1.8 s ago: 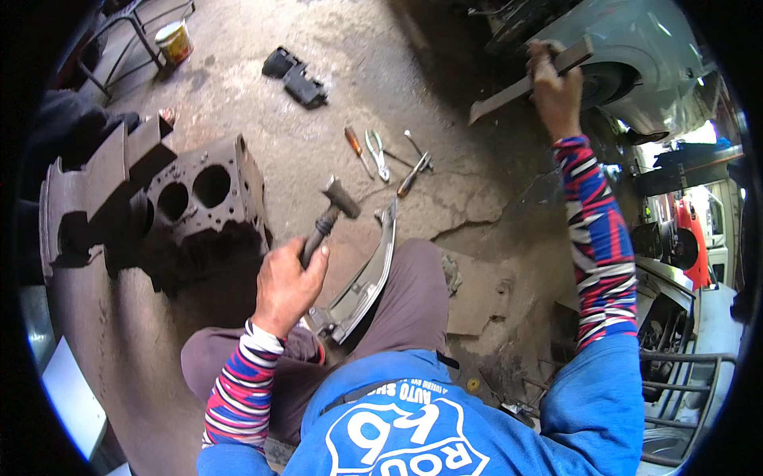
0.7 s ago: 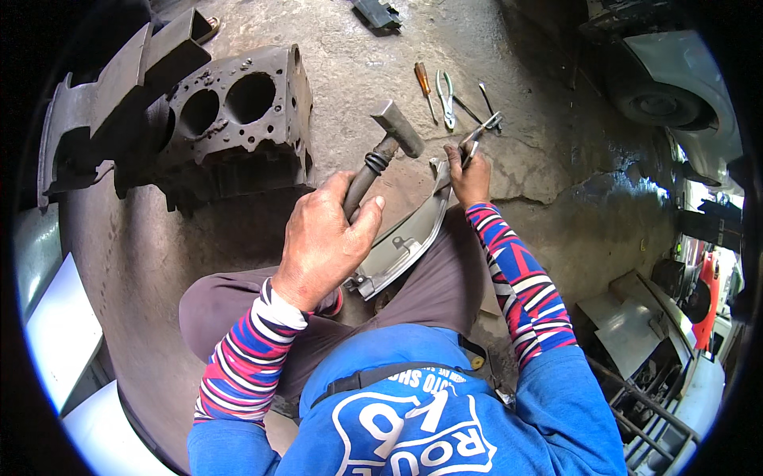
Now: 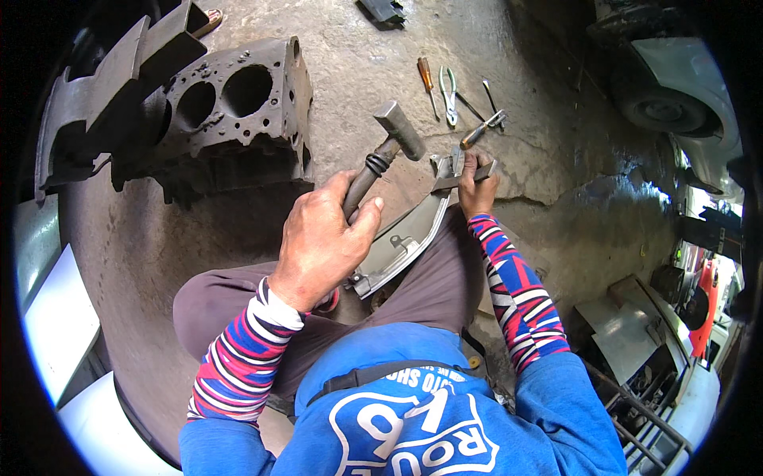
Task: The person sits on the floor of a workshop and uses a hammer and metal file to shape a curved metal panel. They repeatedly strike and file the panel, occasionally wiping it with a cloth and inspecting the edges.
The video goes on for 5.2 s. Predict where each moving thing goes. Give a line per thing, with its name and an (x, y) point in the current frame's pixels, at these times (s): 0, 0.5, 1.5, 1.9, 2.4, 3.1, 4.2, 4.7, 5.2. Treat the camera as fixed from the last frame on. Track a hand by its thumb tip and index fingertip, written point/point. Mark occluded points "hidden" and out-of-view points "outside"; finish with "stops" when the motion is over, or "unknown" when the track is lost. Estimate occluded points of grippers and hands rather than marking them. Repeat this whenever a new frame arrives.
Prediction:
hammer with dark handle: (371, 171) (384, 171) (380, 172) (389, 167) (390, 165) (384, 166) (405, 187) (397, 235) (417, 234)
left hand: (375, 202)/(357, 195) (375, 203)/(367, 183) (367, 200)/(364, 178) (378, 195)/(369, 176) (379, 195)/(369, 180) (372, 197)/(363, 180) (389, 208)/(380, 193) (411, 276)/(386, 253) (411, 266)/(403, 249)
right hand: (467, 153)/(469, 163) (465, 154)/(466, 161) (447, 163)/(444, 179) (446, 167)/(449, 182) (439, 169)/(447, 184) (458, 158)/(459, 164) (465, 168)/(465, 179) (465, 159)/(464, 169) (471, 147)/(470, 155)

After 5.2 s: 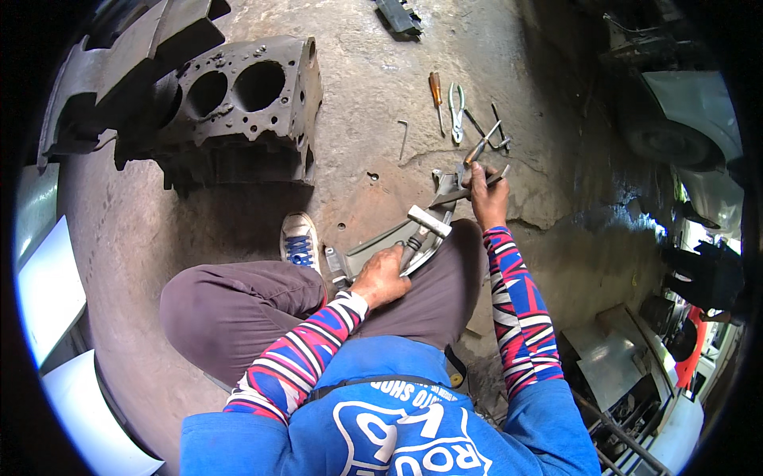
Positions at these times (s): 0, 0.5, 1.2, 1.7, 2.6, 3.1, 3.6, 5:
hammer with dark handle: (411, 246) (403, 244) (408, 213) (502, 188) (519, 198) (505, 186) (513, 172) (386, 188)
left hand: (403, 278)/(397, 260) (407, 275)/(397, 257) (411, 238)/(396, 218) (488, 198)/(501, 173) (517, 204)/(512, 186) (498, 198)/(488, 184) (502, 189)/(491, 174) (392, 188)/(383, 177)
right hand: (474, 165)/(472, 174) (466, 165)/(467, 170) (474, 178)/(468, 183) (470, 184)/(464, 188) (467, 184)/(461, 186) (466, 184)/(459, 188) (472, 184)/(462, 186) (490, 180)/(474, 184)

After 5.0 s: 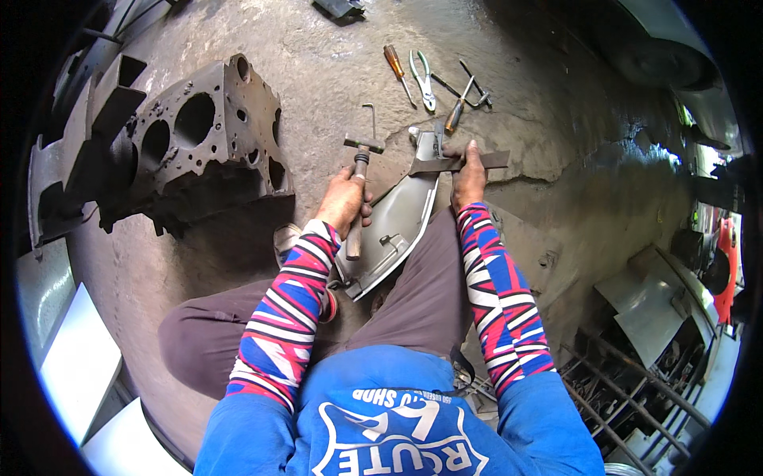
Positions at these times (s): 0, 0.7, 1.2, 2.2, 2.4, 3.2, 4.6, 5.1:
hammer with dark handle: (359, 178) (385, 183) (381, 184) (359, 173) (351, 185) (395, 183) (397, 203) (389, 199)
flat metal file: (460, 163) (467, 170) (467, 193) (452, 197) (446, 188) (452, 215) stops
left hand: (363, 178)/(355, 168) (393, 179)/(388, 164) (389, 179)/(389, 166) (360, 189)/(355, 176) (361, 193)/(347, 192) (379, 199)/(383, 189) (395, 210)/(388, 203) (391, 208)/(382, 205)
right hand: (471, 142)/(456, 150) (480, 152)/(472, 162) (478, 175)/(467, 182) (489, 192)/(474, 194) (483, 178)/(467, 183) (449, 205)/(451, 216) (460, 230)/(464, 239) (462, 225)/(467, 234)

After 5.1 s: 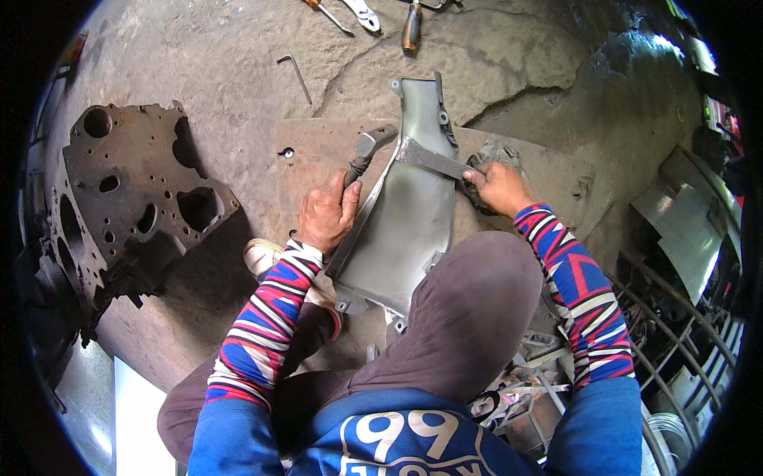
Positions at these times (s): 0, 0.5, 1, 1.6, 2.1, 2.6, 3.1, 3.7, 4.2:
hammer with dark handle: (353, 173) (357, 174) (360, 188) (360, 193) (356, 201) (359, 198) (355, 195) (341, 193) (331, 188)
flat metal file: (453, 168) (459, 161) (454, 166) (446, 201) (454, 195) (446, 221) (446, 215) (431, 209) (434, 213)
left hand: (360, 184)/(347, 183) (358, 183)/(346, 183) (361, 196)/(350, 198) (362, 201)/(354, 212) (358, 211)/(352, 202) (360, 204)/(350, 196) (357, 206)/(337, 182) (340, 206)/(324, 183) (333, 196)/(319, 175)
right hand: (465, 173)/(475, 181) (472, 162)/(485, 166) (469, 170)/(482, 176) (458, 196)/(475, 202) (456, 189)/(458, 197) (418, 201)/(418, 215) (411, 197)/(410, 208) (402, 191)/(399, 202) (405, 194)/(401, 206)

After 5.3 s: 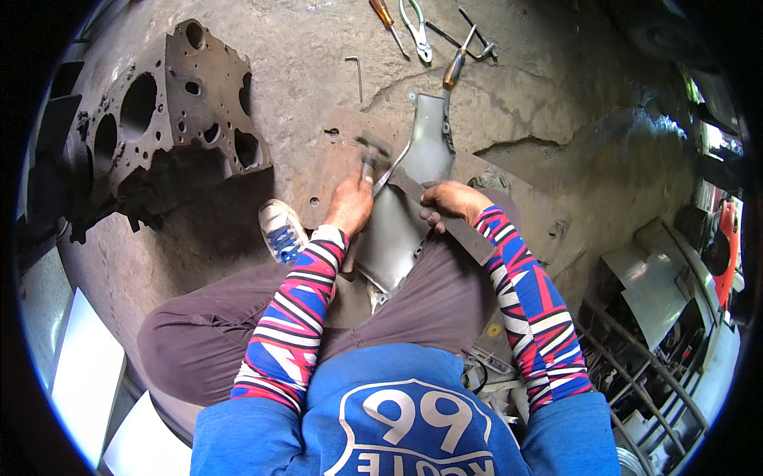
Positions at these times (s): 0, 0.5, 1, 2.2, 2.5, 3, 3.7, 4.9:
hammer with dark handle: (366, 175) (369, 191) (374, 187) (366, 200) (321, 177) (290, 235) stops
flat metal file: (442, 214) (445, 218) (445, 211) (444, 217) (443, 209) (446, 184) (547, 243) hidden
curved silver metal panel: (403, 205) (403, 205) (403, 205) (403, 205) (403, 205) (396, 204) (472, 168) (570, 159)
left hand: (368, 179)/(359, 167) (372, 196)/(363, 183) (377, 192)/(365, 162) (365, 196)/(357, 173) (327, 177)/(316, 172) (352, 252)/(329, 246) (326, 148)/(325, 124) (372, 138)/(388, 52)
right hand: (422, 198)/(418, 205) (427, 197)/(422, 210) (420, 194)/(421, 201) (422, 195)/(417, 207) (427, 187)/(422, 197) (444, 165)/(435, 164) (547, 227)/(544, 236) (615, 198)/(598, 171)

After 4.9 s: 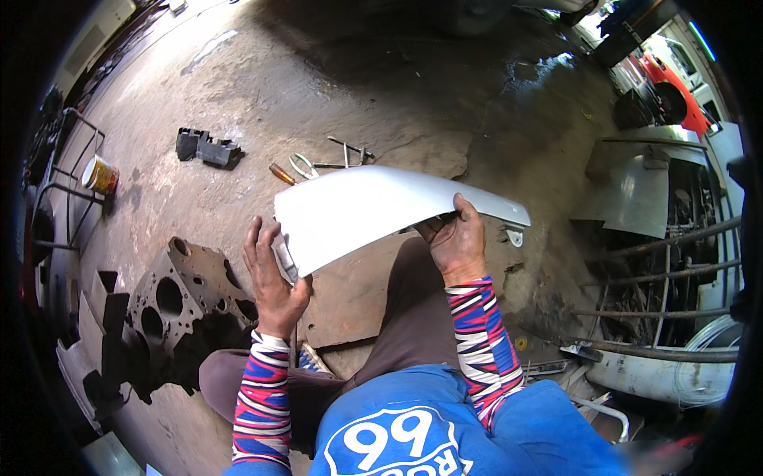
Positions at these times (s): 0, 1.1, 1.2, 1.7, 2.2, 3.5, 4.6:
curved silver metal panel: (387, 208) (386, 218) (388, 213) (372, 206) (370, 210) (351, 240) (373, 265)
left hand: (297, 268)/(275, 227) (311, 269)/(324, 274) (318, 266)/(326, 270) (312, 257)/(324, 260) (314, 255)/(327, 261) (300, 243)/(324, 248) (336, 263)/(335, 271)
right hand: (459, 192)/(441, 187) (426, 207)/(412, 190) (417, 212)/(402, 195) (390, 233)/(377, 210) (378, 224)/(376, 192) (387, 224)/(367, 195) (420, 200)/(397, 198)

